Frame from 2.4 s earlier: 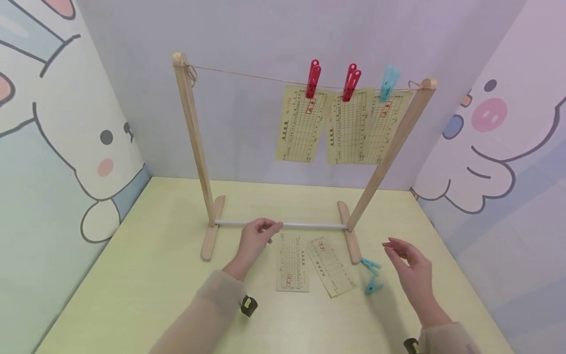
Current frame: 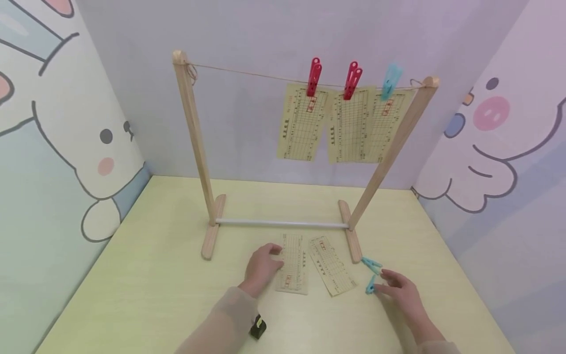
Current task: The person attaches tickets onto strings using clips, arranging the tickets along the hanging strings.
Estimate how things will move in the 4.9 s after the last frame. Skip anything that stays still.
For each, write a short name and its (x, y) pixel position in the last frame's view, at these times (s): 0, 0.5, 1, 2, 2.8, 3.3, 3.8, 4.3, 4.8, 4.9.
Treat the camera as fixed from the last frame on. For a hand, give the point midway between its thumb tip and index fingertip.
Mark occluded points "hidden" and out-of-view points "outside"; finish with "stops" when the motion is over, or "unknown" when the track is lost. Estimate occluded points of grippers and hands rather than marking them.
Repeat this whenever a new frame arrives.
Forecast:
yellow paper ticket: (293, 264) (290, 266) (287, 271) (284, 272) (284, 273) (284, 275) (283, 269) (283, 264) (279, 254) (277, 253)
teal clothespin: (372, 284) (372, 285) (371, 286) (374, 291) (373, 292) (376, 284) (379, 279) (382, 273) (383, 266) (382, 264)
left hand: (282, 260) (279, 260) (281, 262) (278, 265) (278, 267) (277, 268) (277, 263) (277, 254) (272, 244) (272, 243)
right hand: (383, 281) (379, 282) (378, 286) (381, 292) (373, 297) (378, 291) (382, 282) (387, 274) (388, 265) (388, 264)

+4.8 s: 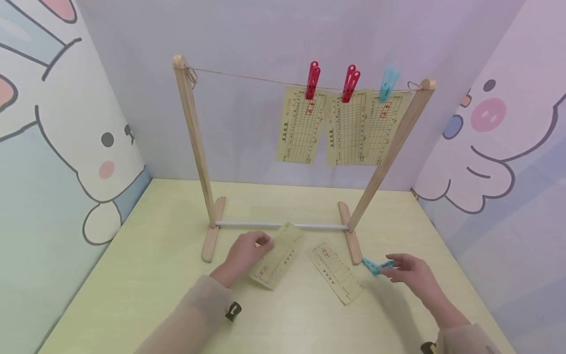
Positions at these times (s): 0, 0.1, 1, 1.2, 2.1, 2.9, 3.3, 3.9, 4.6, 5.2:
yellow paper ticket: (279, 256) (277, 255) (270, 233) (270, 231) (268, 217) (268, 197) (268, 189) (268, 179) (267, 159) (266, 137)
teal clothespin: (383, 267) (382, 265) (379, 258) (379, 255) (373, 241) (370, 222) (369, 209) (369, 188) (367, 146) (360, 87)
left hand: (272, 246) (272, 245) (262, 226) (261, 224) (257, 211) (255, 193) (255, 184) (254, 173) (251, 153) (248, 130)
right hand: (388, 266) (388, 265) (384, 255) (385, 252) (378, 240) (375, 222) (375, 208) (373, 188) (371, 142) (367, 79)

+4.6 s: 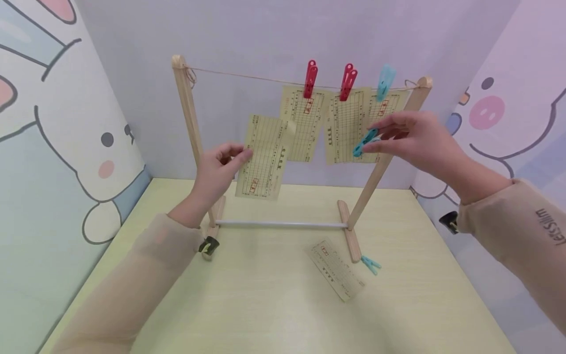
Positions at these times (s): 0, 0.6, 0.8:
yellow paper ticket: (265, 157) (264, 136) (265, 130)
teal clothespin: (364, 144) (357, 85) (350, 70)
left hand: (249, 152) (247, 129) (247, 124)
right hand: (369, 140) (364, 78) (354, 61)

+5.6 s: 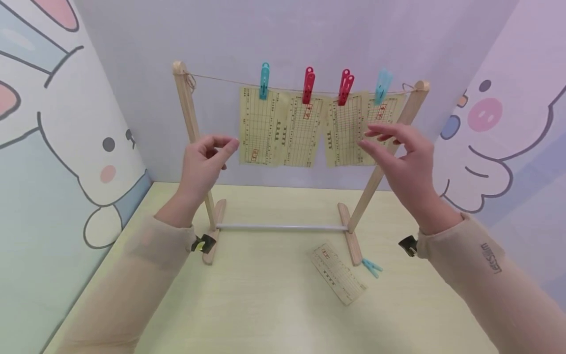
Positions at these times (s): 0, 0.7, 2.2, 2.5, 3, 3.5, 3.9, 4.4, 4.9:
left hand: (235, 142) (239, 164) (254, 202) (260, 214) (273, 228) (289, 244) (298, 254) (307, 258) (314, 259)
right hand: (369, 133) (392, 175) (403, 226) (402, 232) (403, 242) (398, 254) (397, 263) (394, 269) (388, 274)

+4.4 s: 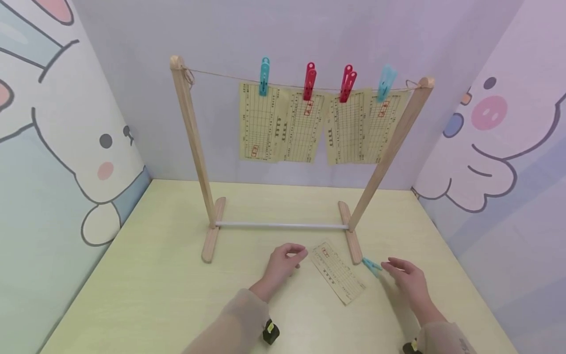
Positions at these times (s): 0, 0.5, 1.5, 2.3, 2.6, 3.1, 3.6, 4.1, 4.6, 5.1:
yellow paper ticket: (337, 272) (337, 272) (338, 271) (338, 273) (338, 272) (335, 269) (328, 263) (318, 254) (309, 252) (300, 247)
light blue clothespin: (371, 265) (371, 265) (372, 265) (373, 266) (374, 265) (376, 263) (378, 263) (379, 263) (375, 258) (372, 249)
left hand: (306, 253) (312, 254) (318, 256) (316, 262) (316, 260) (314, 253) (310, 244) (305, 236) (299, 229) (293, 223)
right hand: (392, 264) (386, 268) (382, 273) (381, 273) (382, 271) (386, 267) (390, 264) (391, 263) (387, 258) (383, 249)

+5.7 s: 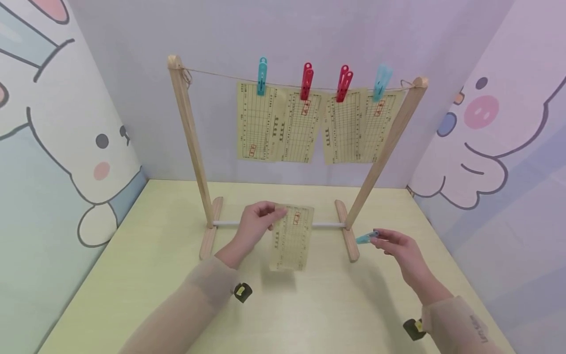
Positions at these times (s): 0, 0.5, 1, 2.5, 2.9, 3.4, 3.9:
yellow paper ticket: (291, 238) (287, 229) (281, 220) (241, 176) (233, 162) (220, 136) (218, 126)
light blue clothespin: (365, 238) (364, 231) (364, 224) (358, 177) (358, 157) (360, 121) (351, 69)
left hand: (285, 212) (280, 204) (273, 195) (230, 146) (222, 131) (208, 103) (204, 89)
right hand: (377, 238) (374, 231) (373, 223) (368, 175) (369, 153) (373, 116) (369, 57)

